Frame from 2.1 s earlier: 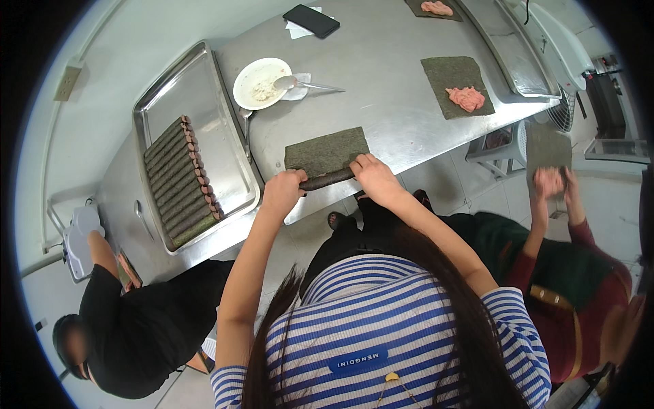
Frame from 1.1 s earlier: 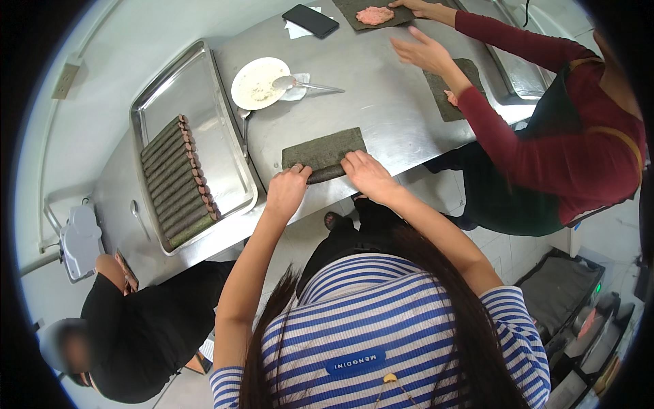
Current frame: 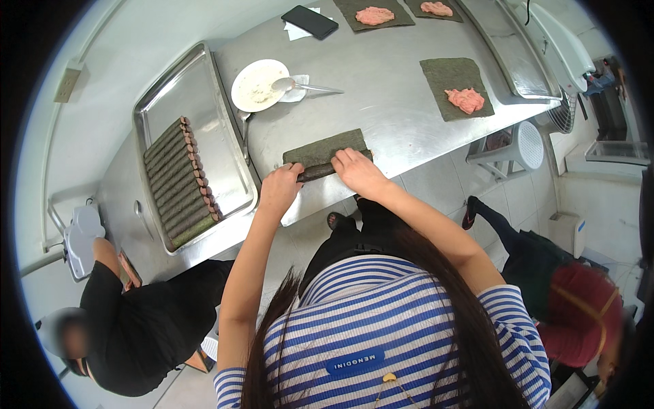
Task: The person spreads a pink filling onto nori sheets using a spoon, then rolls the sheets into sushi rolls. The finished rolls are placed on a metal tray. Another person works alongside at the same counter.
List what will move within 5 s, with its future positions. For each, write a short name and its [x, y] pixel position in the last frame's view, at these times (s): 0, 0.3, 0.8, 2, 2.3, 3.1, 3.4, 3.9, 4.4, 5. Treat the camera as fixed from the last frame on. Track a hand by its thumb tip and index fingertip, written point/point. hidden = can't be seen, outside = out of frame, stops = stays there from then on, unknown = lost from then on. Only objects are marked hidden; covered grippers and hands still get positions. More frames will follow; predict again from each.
nori sushi roll: [325, 168] [329, 165] [328, 160] [329, 156] [325, 157] [328, 152] [327, 152] [326, 155] [307, 143] [307, 143]
left hand: [300, 184]/[298, 172] [300, 184]/[298, 171] [300, 182]/[298, 161] [302, 174]/[303, 155] [301, 174]/[300, 161] [300, 171]/[300, 152] [299, 169]/[301, 156] [301, 166]/[302, 159] [300, 165]/[296, 141] unknown
right hand: [344, 172]/[339, 162] [368, 166]/[364, 157] [328, 174]/[323, 164] [329, 167]/[326, 156] [338, 164]/[334, 153] [327, 164]/[322, 153] [330, 161]/[326, 151] [350, 156]/[342, 148] [318, 152]/[312, 140] [271, 111]/[268, 91]

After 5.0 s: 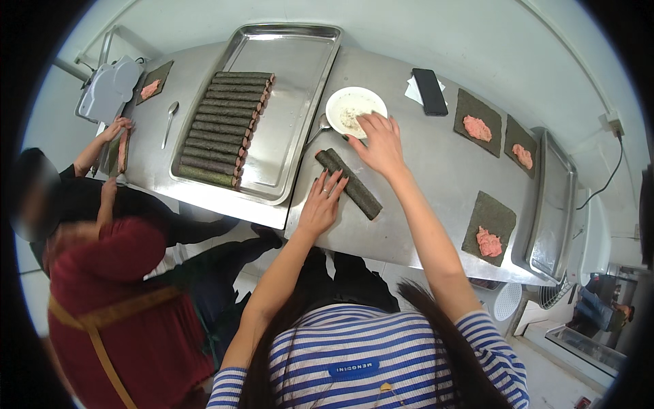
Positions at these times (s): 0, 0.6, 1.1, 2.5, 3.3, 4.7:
nori sushi roll: [352, 186] [351, 186] [349, 185] [350, 185] [350, 185] [363, 208]
right hand: [349, 141]/[359, 122] [351, 171]/[337, 159] [350, 138]/[351, 123] [387, 192]/[380, 171] [406, 231]/[386, 213] [371, 221]/[372, 206]

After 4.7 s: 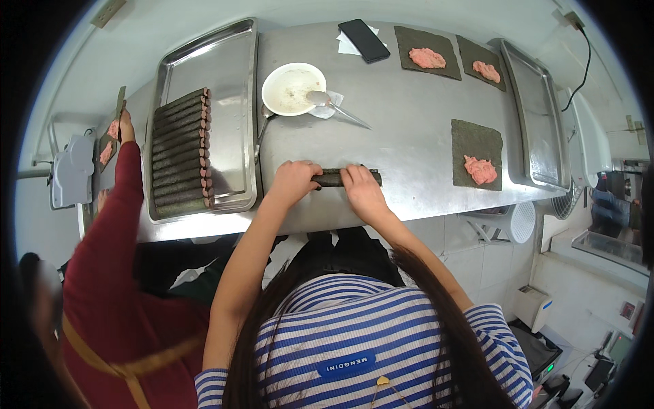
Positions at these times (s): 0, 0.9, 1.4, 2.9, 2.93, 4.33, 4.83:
metal spoon: [337, 107] [337, 107] [337, 107] [390, 168] [390, 167] [300, 132] [274, 170]
left hand: [315, 188]/[317, 174] [307, 183]/[312, 170] [320, 185]/[325, 169] [349, 185]/[356, 168] [350, 185]/[356, 169] [351, 182]/[350, 168] [351, 172]/[352, 169]
right hand: [350, 188]/[346, 172] [360, 181]/[359, 170] [361, 179]/[358, 172] [401, 168]/[401, 167] [400, 167]/[400, 166] [329, 116]/[314, 118] [279, 155]/[284, 155]

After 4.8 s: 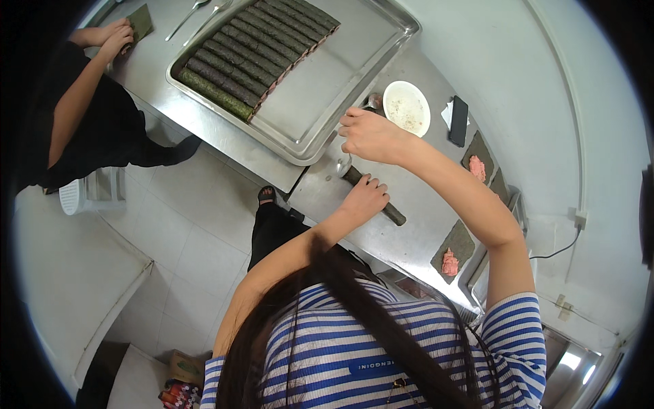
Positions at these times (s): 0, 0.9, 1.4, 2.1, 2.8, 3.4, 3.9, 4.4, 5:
nori sushi roll: [374, 196] [374, 197] [375, 195] [372, 195] [361, 189] [358, 188] [357, 189] [356, 188] [360, 191]
metal spoon: [346, 153] [359, 156] [363, 142] [379, 137] [412, 149] stops
nori sheet with pink filling: [454, 253] [454, 253] [454, 253] [454, 253] [454, 253] [447, 251] [447, 209] [454, 200] [457, 201]
left hand: [378, 201]/[378, 199] [378, 201]/[378, 200] [378, 200]/[378, 199] [369, 203]/[379, 195] [337, 178]/[351, 169] stops
right hand: [360, 146]/[362, 149] [374, 150]/[373, 150] [377, 132]/[381, 133] [404, 140]/[394, 136] [422, 213]/[433, 206] [434, 220]/[445, 228] [427, 174]/[438, 181] [433, 167]/[445, 170] [360, 203]/[365, 189]

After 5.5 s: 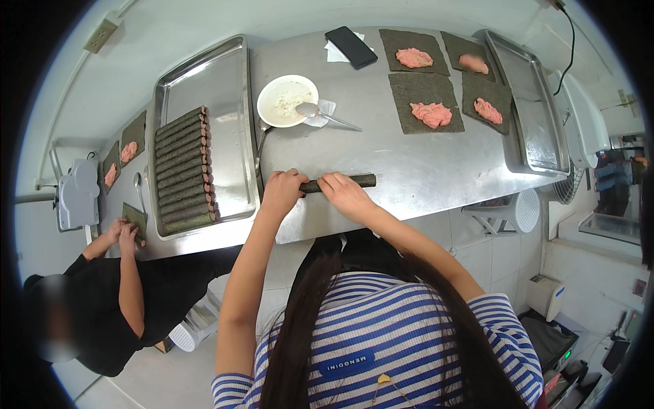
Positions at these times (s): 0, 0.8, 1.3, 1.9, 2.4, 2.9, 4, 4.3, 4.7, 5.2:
nori sushi roll: [329, 185] [330, 182] [333, 191] [335, 225] [317, 234] [229, 167] [181, 117] stops
left hand: [300, 194]/[303, 183] [302, 185]/[304, 183] [309, 205]/[309, 193] [315, 250]/[313, 247] [312, 254]/[305, 239] [215, 184]/[223, 170] [170, 124]/[180, 119] stops
right hand: [332, 194]/[324, 182] [351, 188]/[346, 174] [352, 193]/[341, 184] [343, 230]/[331, 230] [342, 225]/[331, 218] [265, 156]/[257, 150] [202, 114]/[198, 110] [204, 113]/[202, 109] [209, 99]/[211, 98] [211, 107]/[211, 106]

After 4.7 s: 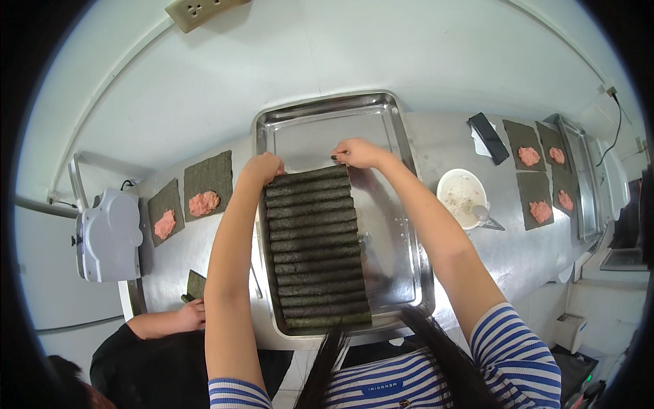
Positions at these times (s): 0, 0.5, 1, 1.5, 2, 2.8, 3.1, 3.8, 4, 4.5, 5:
nori sushi roll: [308, 175] [306, 176] [306, 174] [311, 174] [312, 173] [322, 177] stops
metal spoon: [487, 218] [487, 218] [487, 218] [487, 218] [487, 218] [487, 218] [497, 212] [579, 237] [574, 234] [546, 242] [559, 259]
nori sheet with pink filling: [535, 200] [535, 200] [535, 200] [535, 200] [535, 200] [535, 200] [535, 200] [536, 202] [531, 224] [507, 262] [524, 256]
left hand: [266, 174]/[278, 172] [266, 173]/[275, 173] [269, 168]/[287, 161] [271, 178]/[288, 171] [289, 170]/[308, 162] [493, 298]/[497, 287] [503, 273]/[501, 267] [517, 217]/[514, 218] [503, 234]/[500, 234] [470, 263]/[470, 260] [497, 243]/[499, 239]
right hand: [337, 160]/[335, 158] [339, 171]/[334, 168] [333, 160]/[329, 159] [341, 166]/[344, 171] [385, 147]/[377, 142] [485, 234]/[490, 215] [487, 221]/[484, 214] [561, 243]/[558, 240] [557, 241]/[553, 236] [531, 243]/[525, 241] [543, 264]/[539, 262]

